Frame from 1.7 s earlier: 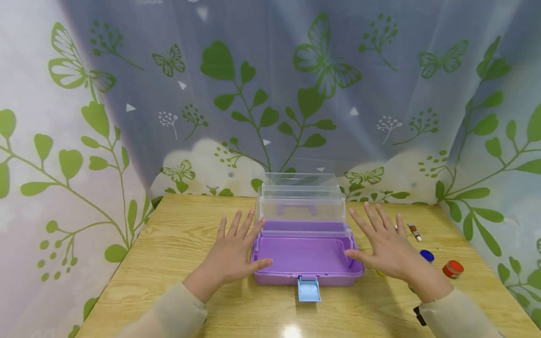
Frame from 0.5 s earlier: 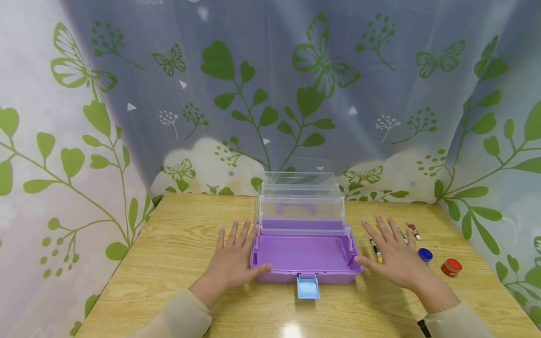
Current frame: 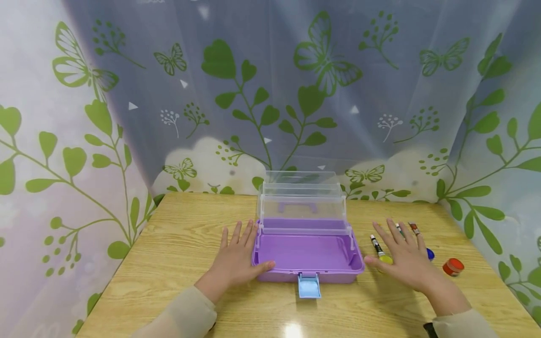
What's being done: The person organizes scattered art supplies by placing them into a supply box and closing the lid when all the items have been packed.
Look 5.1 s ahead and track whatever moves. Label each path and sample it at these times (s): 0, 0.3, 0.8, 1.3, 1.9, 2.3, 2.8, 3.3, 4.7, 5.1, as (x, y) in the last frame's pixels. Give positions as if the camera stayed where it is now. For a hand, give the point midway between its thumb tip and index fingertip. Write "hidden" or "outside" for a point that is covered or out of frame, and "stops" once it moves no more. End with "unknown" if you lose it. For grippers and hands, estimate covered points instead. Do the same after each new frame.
yellow paint jar: (385, 260) (385, 260) (385, 260) (385, 260) (385, 260) (385, 260) (385, 260) (383, 263) (385, 254) (385, 246)
right hand: (365, 234) (372, 235) (387, 228) (397, 229) (391, 238) (389, 243) (384, 250) (379, 251) (375, 247) (373, 240)

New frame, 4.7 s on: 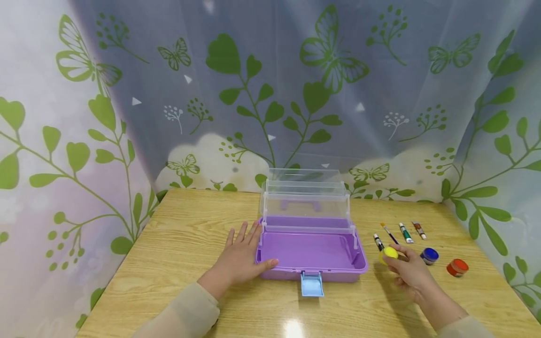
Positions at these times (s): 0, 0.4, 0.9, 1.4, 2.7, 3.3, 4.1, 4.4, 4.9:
yellow paint jar: (390, 254) (390, 246) (383, 240) (368, 237) (340, 247) (337, 253) (336, 257) stops
right hand: (378, 246) (377, 240) (371, 233) (359, 228) (332, 243) (331, 250) stops

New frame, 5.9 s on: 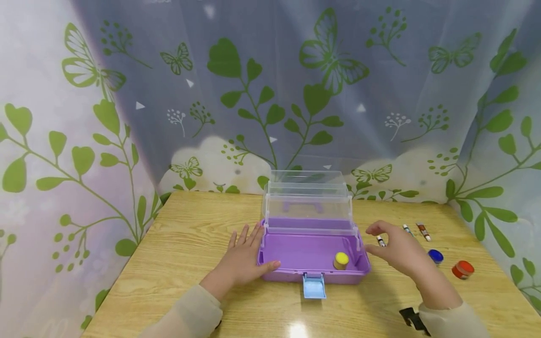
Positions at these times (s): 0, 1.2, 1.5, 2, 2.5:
right hand: (360, 237) (412, 246) (416, 251) (417, 258) (415, 267)

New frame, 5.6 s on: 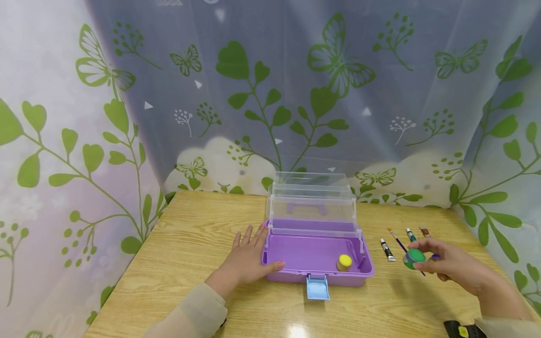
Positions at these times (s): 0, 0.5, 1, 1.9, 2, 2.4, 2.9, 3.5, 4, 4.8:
green paint jar: (414, 258) (391, 246) (371, 238) (339, 244) (337, 245) (332, 251) (330, 255) (328, 259) stops
right hand: (403, 251) (383, 238) (364, 232) (334, 240) (332, 241) (326, 245) (324, 252) (325, 256) (324, 258) (326, 252)

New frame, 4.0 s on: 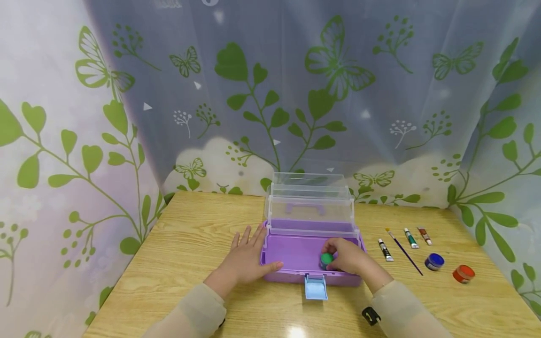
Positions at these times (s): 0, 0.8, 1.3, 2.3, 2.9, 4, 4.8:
right hand: (323, 258) (325, 252) (338, 240) (383, 227) (413, 233) (426, 247) (420, 253)

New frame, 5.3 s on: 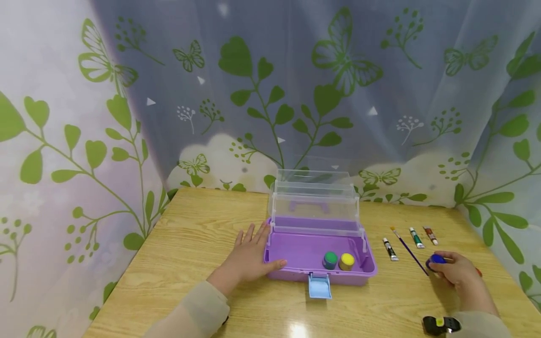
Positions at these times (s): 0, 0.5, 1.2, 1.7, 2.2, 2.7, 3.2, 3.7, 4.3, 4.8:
blue paint jar: (436, 262) (442, 257) (445, 239) (431, 228) (402, 224) (368, 225) (341, 230) (322, 238) (312, 248) (310, 254)
right hand: (425, 256) (430, 250) (432, 230) (415, 220) (388, 216) (359, 217) (334, 224) (316, 233) (306, 244) (304, 249)

